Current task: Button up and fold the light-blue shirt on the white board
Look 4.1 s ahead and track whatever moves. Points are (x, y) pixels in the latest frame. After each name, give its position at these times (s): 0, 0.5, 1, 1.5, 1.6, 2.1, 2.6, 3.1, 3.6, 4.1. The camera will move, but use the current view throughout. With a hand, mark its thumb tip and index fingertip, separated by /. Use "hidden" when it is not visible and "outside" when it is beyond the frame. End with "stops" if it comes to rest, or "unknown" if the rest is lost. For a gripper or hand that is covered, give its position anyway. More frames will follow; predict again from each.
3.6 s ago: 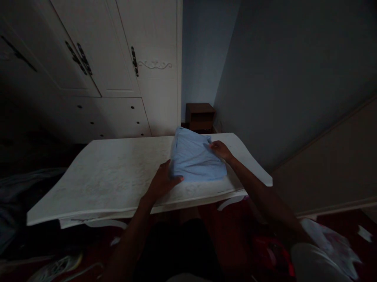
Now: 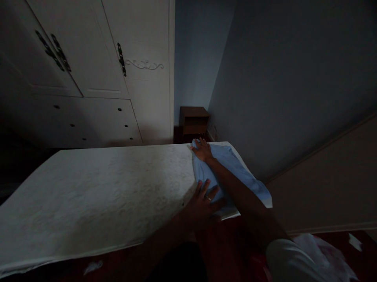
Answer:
left hand: (221, 222)/(227, 202) (221, 221)/(223, 197) (221, 220)/(223, 203) (214, 219)/(222, 206) (212, 225)/(220, 210) (150, 219)/(157, 214) (111, 213)/(116, 214) (120, 211)/(124, 213) (116, 211)/(124, 210) (74, 222)/(73, 229)
right hand: (191, 147)/(195, 140) (206, 152)/(208, 143) (218, 160)/(219, 154) (220, 157)/(221, 152) (220, 157)/(221, 152) (179, 215)/(182, 223) (167, 202)/(173, 216) (164, 205)/(166, 216) stops

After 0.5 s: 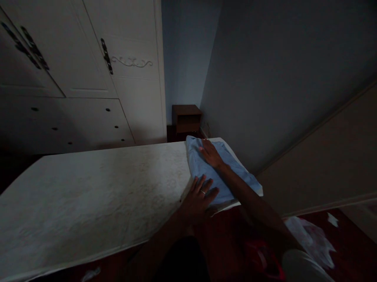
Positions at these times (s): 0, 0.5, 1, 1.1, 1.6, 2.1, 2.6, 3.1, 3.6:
left hand: (217, 213)/(218, 191) (217, 212)/(219, 196) (211, 212)/(218, 199) (209, 218)/(216, 203) (148, 218)/(155, 212) (107, 216)/(113, 216) (116, 213)/(121, 215) (112, 214)/(120, 212) (67, 229)/(67, 236)
right hand: (200, 149)/(202, 140) (212, 156)/(213, 150) (214, 153)/(215, 148) (214, 153)/(214, 148) (177, 211)/(181, 219) (165, 200)/(171, 213) (161, 203)/(164, 214) stops

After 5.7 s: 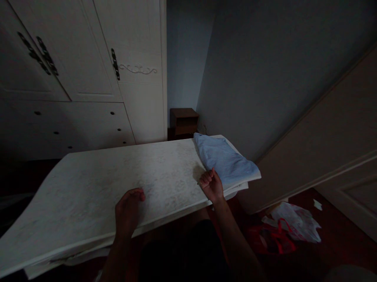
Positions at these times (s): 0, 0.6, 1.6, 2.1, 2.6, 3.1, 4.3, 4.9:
light-blue shirt: (224, 161) (224, 161) (224, 161) (224, 161) (220, 160) (223, 160) (189, 178) (203, 185)
left hand: (141, 191)/(144, 191) (190, 181)/(191, 180) (188, 183)/(189, 183) (185, 183)/(185, 182) (162, 192)/(163, 193) (162, 197)/(164, 198) (161, 252)/(157, 254) (186, 224)/(186, 212)
right hand: (212, 168)/(212, 177) (202, 173)/(197, 180) (200, 175)/(196, 179) (202, 184)/(198, 184) (220, 149)/(222, 144) (222, 145)/(224, 146) (199, 177)/(193, 171) (239, 244)/(223, 232)

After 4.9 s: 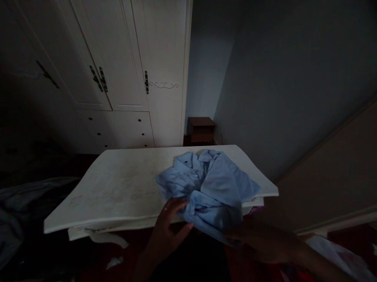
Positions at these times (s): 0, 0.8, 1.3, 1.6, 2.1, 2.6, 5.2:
light-blue shirt: (209, 190) (207, 193) (202, 188) (197, 194) (193, 194) (194, 196) (163, 198)
left hand: (188, 221)/(189, 210) (203, 201)/(202, 189) (145, 191)/(142, 192) (131, 193)/(129, 193) (169, 191)/(161, 181) (161, 172)/(163, 174) (91, 176)/(71, 168)
right hand: (239, 254)/(223, 239) (212, 184)/(207, 184) unknown

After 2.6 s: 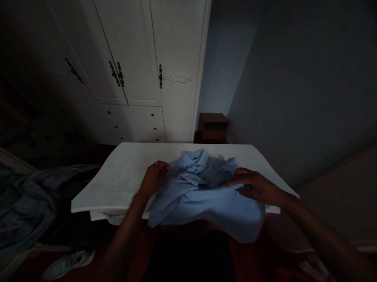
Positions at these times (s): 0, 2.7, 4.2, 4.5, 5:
light-blue shirt: (205, 196) (178, 192) (150, 180) (153, 179) (153, 176)
left hand: (172, 168)/(174, 170) (108, 167)/(92, 158) (169, 194)/(165, 188) (169, 191)/(169, 189) (168, 189)/(170, 188)

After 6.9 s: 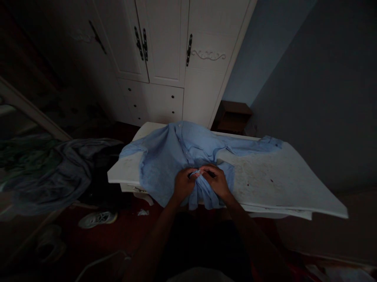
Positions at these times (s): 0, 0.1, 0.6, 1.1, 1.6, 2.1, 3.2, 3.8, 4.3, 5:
left hand: (198, 173)/(200, 172) (198, 173)/(201, 173) (199, 172)/(200, 171) (199, 174)/(200, 171) (198, 174)/(199, 171) (199, 177)/(201, 175) (190, 177)/(188, 173) (194, 175)/(197, 167) (193, 171)/(196, 175) (190, 170)/(193, 175)
right hand: (201, 171)/(198, 171) (201, 171)/(199, 171) (200, 172)/(198, 170) (202, 173)/(199, 172) (201, 170)/(199, 170) (205, 176)/(201, 176) (213, 182)/(207, 176) (197, 171)/(195, 171) (197, 169)/(195, 166) (193, 173)/(190, 166)

